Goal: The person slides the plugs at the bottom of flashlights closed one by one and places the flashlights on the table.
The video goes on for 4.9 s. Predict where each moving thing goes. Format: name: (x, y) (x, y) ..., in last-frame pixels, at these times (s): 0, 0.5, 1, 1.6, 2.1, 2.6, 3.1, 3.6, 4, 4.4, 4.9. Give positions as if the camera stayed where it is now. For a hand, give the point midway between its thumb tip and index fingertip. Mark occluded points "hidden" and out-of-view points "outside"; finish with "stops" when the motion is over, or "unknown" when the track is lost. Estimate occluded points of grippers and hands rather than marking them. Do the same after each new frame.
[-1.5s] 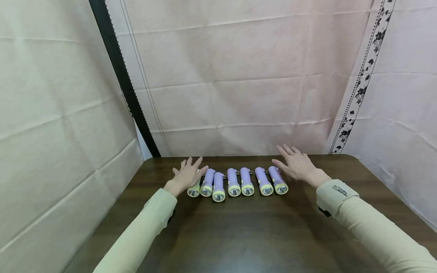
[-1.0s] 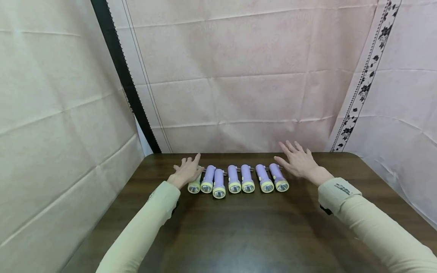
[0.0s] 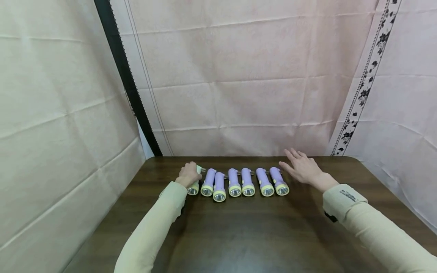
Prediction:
mint green flashlight: (195, 181) (201, 173) (211, 168) (224, 167) (231, 168) (235, 169) (237, 168) (238, 168) (239, 168) (240, 169) (236, 168)
left hand: (196, 174) (202, 167) (212, 162) (226, 160) (233, 162) (238, 164) (240, 164) (242, 161) (242, 162) (244, 163) (239, 160)
right hand: (281, 156) (281, 152) (277, 152) (268, 151) (259, 153) (252, 159) (249, 162) (251, 160) stops

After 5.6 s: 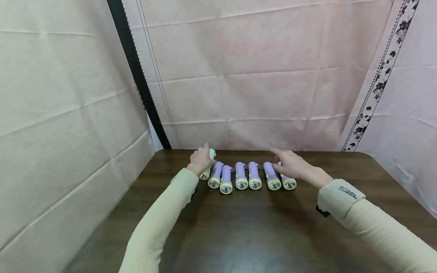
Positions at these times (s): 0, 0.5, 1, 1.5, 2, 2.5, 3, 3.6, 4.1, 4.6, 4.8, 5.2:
mint green flashlight: (208, 165) (205, 172) (204, 176) (204, 177) (204, 175) (203, 173) stops
purple flashlight: (216, 175) (216, 175) (216, 175) (216, 175) (216, 175) (217, 175) (218, 174) (228, 165) (238, 162) (245, 162) (247, 162) (249, 162)
left hand: (210, 155) (207, 163) (206, 167) (207, 166) (215, 163) (218, 163) (219, 163) (230, 157) (241, 156) (247, 158) stops

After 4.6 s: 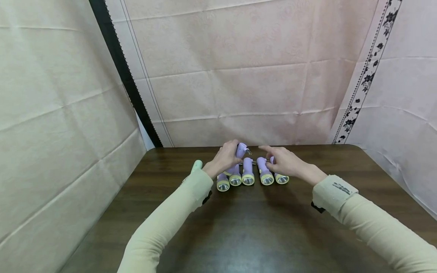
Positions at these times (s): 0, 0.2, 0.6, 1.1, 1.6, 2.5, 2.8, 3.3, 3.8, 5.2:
purple flashlight: (236, 159) (238, 159) (239, 158) (240, 159) (243, 160) (217, 158) (207, 167) (208, 174) (208, 175) (206, 168)
left hand: (239, 154) (240, 154) (242, 153) (245, 154) (248, 155) (223, 147) (215, 155) (213, 164) (212, 166) (224, 167)

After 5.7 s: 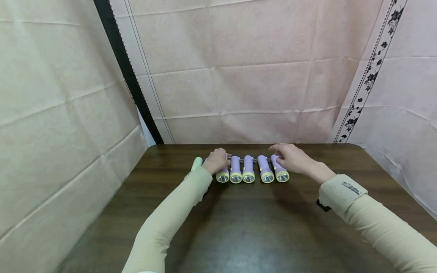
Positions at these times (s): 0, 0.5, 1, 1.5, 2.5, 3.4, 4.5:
purple flashlight: (223, 168) (233, 155) (239, 157) (241, 158) (245, 159) (246, 160) (223, 167)
left hand: (225, 161) (235, 149) (242, 154) (244, 153) (249, 154) (250, 155) (226, 159)
right hand: (272, 153) (273, 147) (268, 151) (264, 154) (260, 156) stops

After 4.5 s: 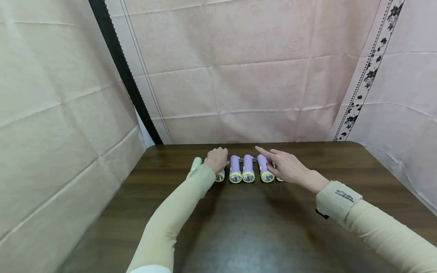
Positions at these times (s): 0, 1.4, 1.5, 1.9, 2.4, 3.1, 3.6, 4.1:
purple flashlight: (235, 169) (236, 171) (236, 171) (235, 171) (239, 161) (241, 157) stops
left hand: (225, 159) (234, 159) (236, 160) (236, 163) (241, 153) (244, 151) stops
right hand: (261, 156) (264, 157) (266, 157) (269, 158) (268, 153) (265, 152) (259, 154) (256, 154)

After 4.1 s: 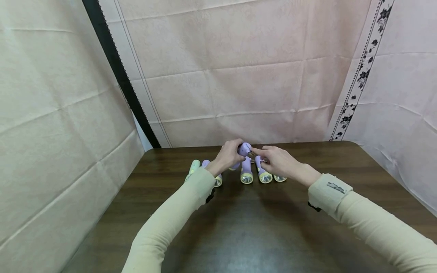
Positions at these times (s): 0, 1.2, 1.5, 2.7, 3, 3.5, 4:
purple flashlight: (240, 155) (238, 164) (231, 171) stops
left hand: (244, 154) (242, 154) (238, 156) (234, 160) (243, 159) (247, 159) (247, 156)
right hand: (254, 155) (255, 157) (256, 161) (281, 153) (291, 150) (300, 152) (304, 151)

